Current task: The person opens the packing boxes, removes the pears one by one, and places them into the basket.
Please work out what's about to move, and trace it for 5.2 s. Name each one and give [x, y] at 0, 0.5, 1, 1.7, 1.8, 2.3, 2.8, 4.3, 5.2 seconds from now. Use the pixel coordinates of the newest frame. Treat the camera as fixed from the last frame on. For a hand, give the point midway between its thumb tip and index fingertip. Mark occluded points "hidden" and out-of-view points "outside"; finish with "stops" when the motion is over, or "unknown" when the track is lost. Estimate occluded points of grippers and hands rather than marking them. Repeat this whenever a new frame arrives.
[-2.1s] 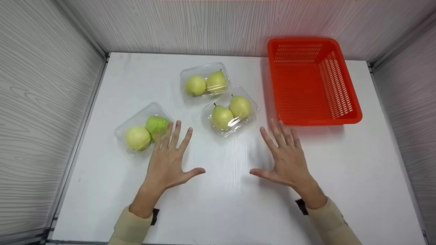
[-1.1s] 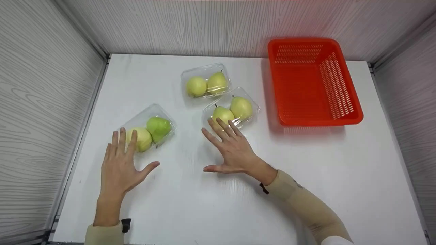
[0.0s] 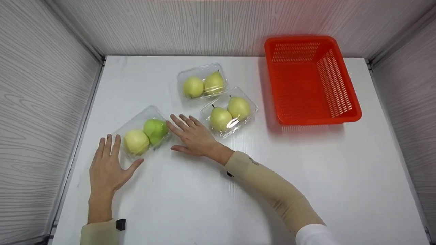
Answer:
clear plastic clamshell box: [142, 133] [143, 132] [144, 134] [150, 135] [151, 135] [159, 137] [166, 140] [169, 147] [169, 146]
bright green pear: [155, 131] [156, 130] [158, 132] [163, 136] [165, 136] [171, 139] [179, 142] [179, 149] [181, 148]
left hand: [128, 145] [129, 145] [130, 145] [135, 143] [137, 143] [142, 142] [149, 143] [140, 146] [129, 147]
right hand: [166, 132] [166, 130] [169, 133] [175, 138] [176, 139] [183, 143] [189, 148] [182, 157] [150, 157]

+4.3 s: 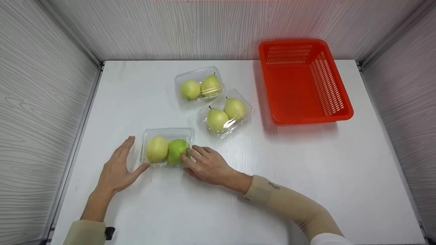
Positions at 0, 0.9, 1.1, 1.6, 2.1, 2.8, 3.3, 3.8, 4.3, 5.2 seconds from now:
left hand: [139, 147] [128, 149] [130, 150] [135, 153] [137, 153] [138, 153] stops
right hand: [180, 158] [149, 158] [146, 159] [146, 163] [147, 165] [146, 165] [145, 164] [142, 164] [142, 163] [142, 160]

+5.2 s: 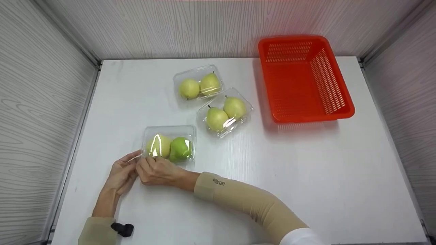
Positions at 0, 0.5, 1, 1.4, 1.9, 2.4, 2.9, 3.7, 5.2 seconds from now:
left hand: [140, 154] [141, 151] [144, 151] [145, 153] [152, 156] [161, 159] [171, 158] [184, 155] [184, 154]
right hand: [141, 161] [147, 157] [161, 156] [170, 155] [185, 154] [196, 150] [198, 150] [197, 150] [194, 145]

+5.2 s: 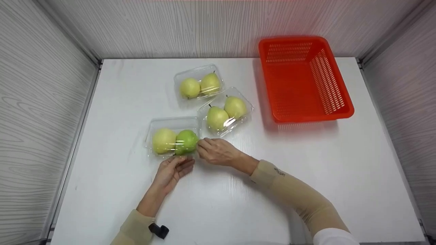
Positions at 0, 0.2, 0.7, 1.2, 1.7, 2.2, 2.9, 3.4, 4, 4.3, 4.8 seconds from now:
bright green pear: [187, 142] [187, 142] [187, 142] [187, 142] [187, 142] [187, 142] [187, 142] [187, 142] [180, 145] stops
left hand: [184, 153] [183, 153] [176, 155] [156, 155] [143, 147] [144, 141] [148, 141] [148, 141] [142, 143] stops
right hand: [195, 144] [194, 143] [195, 138] [194, 133] [193, 127] [192, 121] [190, 114] [190, 112] [185, 106] [183, 101] [184, 91]

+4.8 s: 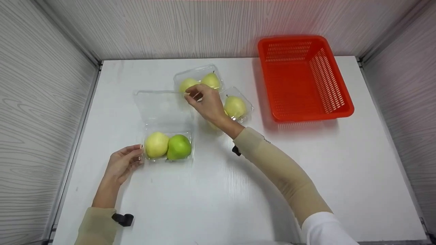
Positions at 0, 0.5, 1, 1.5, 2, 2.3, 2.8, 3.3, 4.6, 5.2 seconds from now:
bright green pear: [178, 147] [178, 147] [178, 147] [178, 147] [178, 147] [178, 147] [178, 148] [176, 148] [176, 141] [187, 133]
right hand: [184, 91] [187, 89] [187, 92] [181, 104] [176, 126] [176, 136] [172, 146] [171, 146] [173, 138] [186, 130]

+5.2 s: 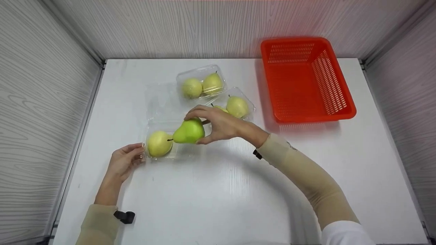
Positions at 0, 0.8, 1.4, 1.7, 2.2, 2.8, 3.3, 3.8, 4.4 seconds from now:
bright green pear: [189, 132] [226, 106] [269, 81] [284, 76] [292, 82] [288, 92] [287, 95] [288, 100] [288, 100]
right hand: [189, 129] [226, 104] [268, 79] [283, 73] [290, 78] [286, 88] [285, 92] [283, 84] [267, 76]

